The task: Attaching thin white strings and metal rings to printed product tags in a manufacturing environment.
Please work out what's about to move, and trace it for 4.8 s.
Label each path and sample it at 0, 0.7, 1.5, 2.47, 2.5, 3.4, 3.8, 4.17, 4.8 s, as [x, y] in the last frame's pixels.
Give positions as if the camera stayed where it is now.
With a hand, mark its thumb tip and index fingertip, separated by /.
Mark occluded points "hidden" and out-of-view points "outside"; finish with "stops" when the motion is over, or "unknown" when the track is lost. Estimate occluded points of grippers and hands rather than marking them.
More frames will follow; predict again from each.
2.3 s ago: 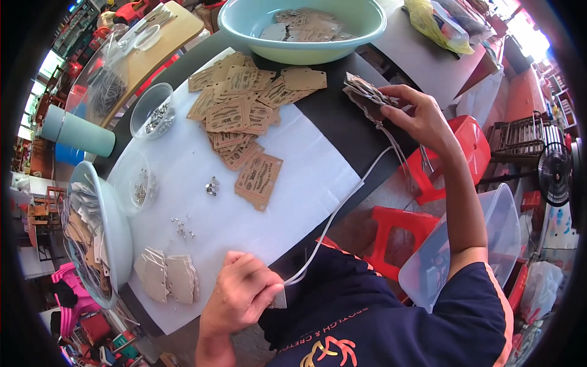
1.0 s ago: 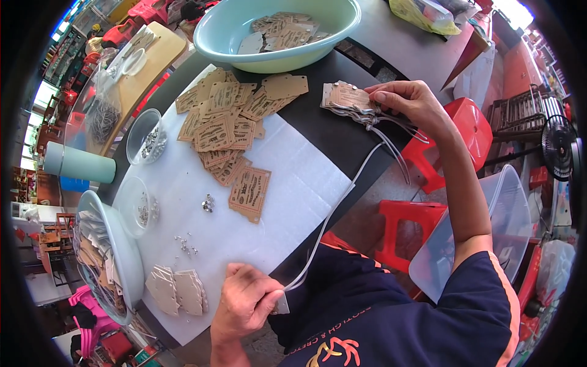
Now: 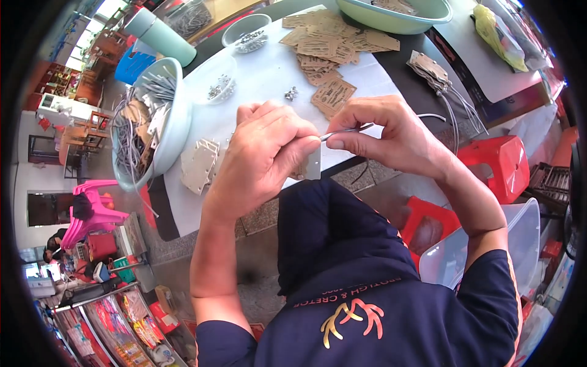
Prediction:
brown printed tag with grey backing plate: [309, 163] [301, 171] [297, 178] [267, 185] [269, 183] [289, 174] [288, 174] [286, 165] [293, 169]
thin white string: [353, 130] [343, 150] [310, 172] [380, 120] [383, 113] [317, 155] [320, 174] [326, 166] [330, 172]
left hand: [315, 145]/[311, 141] [309, 168]/[304, 155] [288, 181]/[290, 174] [276, 185]/[275, 177] [278, 185]/[278, 177] [300, 178]/[298, 168] [301, 177]/[288, 160] [295, 178]/[282, 149] [297, 191]/[300, 148]
right hand: [333, 147]/[334, 135] [340, 158]/[338, 147] [320, 182]/[308, 162] [483, 97]/[446, 71] [479, 93]/[440, 59] [319, 177]/[316, 165] [321, 159]/[314, 161] [327, 147]/[319, 149] [328, 141]/[331, 154]

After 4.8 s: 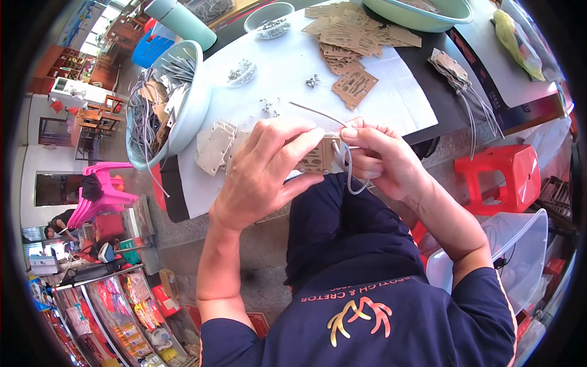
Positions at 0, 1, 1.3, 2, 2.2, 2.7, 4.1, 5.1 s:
brown printed tag with grey backing plate: [312, 155] [315, 167] [317, 170] [328, 191] [329, 190] [331, 193] [293, 225] [292, 225]
thin white string: [349, 161] [344, 142] [348, 145] [357, 148] [341, 162] [338, 180] [339, 241] [314, 245]
left hand: [313, 178]/[321, 134] [305, 168]/[309, 161] [291, 171]/[298, 163] [300, 187]/[303, 181] [303, 185]/[303, 178] [312, 184]/[313, 175] [295, 240]/[293, 218] [272, 225]/[268, 220]
right hand: [349, 130]/[350, 143] [345, 155]/[340, 148] [346, 156]/[340, 152] [366, 143]/[361, 146] [348, 157]/[342, 154] [344, 176]/[330, 177] [329, 209]/[328, 210] [314, 245]/[299, 212]

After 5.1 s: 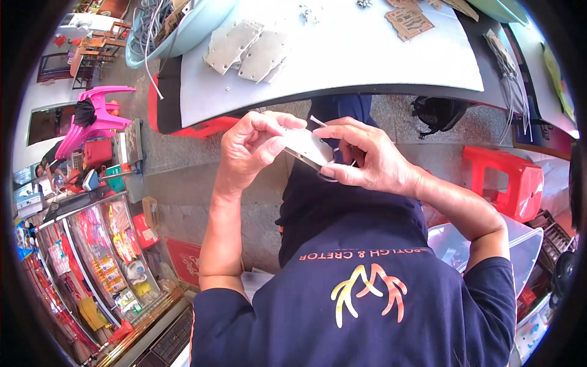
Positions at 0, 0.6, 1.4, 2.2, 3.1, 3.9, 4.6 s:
brown printed tag with grey backing plate: [306, 148] [306, 127] [309, 139] [310, 148] [313, 127] [333, 108] [304, 55]
thin white string: [328, 177] [328, 169] [349, 156] [343, 132] [342, 157] [347, 149] [333, 128]
left hand: [283, 142]/[280, 134] [294, 133]/[299, 103] [285, 143]/[290, 133] [298, 145]/[301, 135] [306, 134]/[306, 121] [314, 90]/[313, 79] [312, 73]/[308, 71]
right hand: [328, 177]/[317, 135] [329, 150]/[321, 112] [332, 136]/[321, 126] [327, 144]/[325, 130] [332, 146]/[329, 127] [330, 90]/[324, 99] [328, 75]/[325, 80]

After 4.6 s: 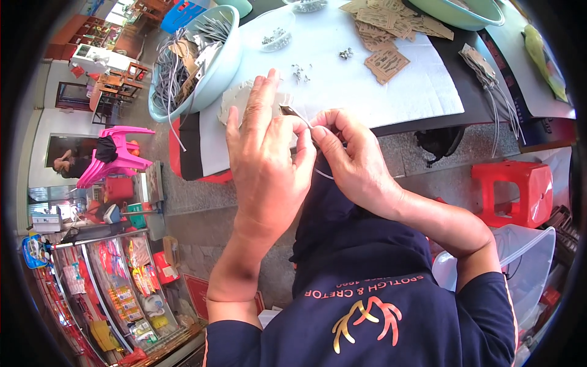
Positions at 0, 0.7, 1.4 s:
brown printed tag with grey backing plate: [295, 117] [305, 130] [310, 111]
thin white string: [324, 174] [329, 181] [341, 181]
left hand: [303, 132]/[298, 131] [299, 132]/[297, 128] [308, 130]/[307, 119]
right hand: [316, 131]/[316, 134] [318, 136]/[318, 128] [326, 119]/[329, 114]

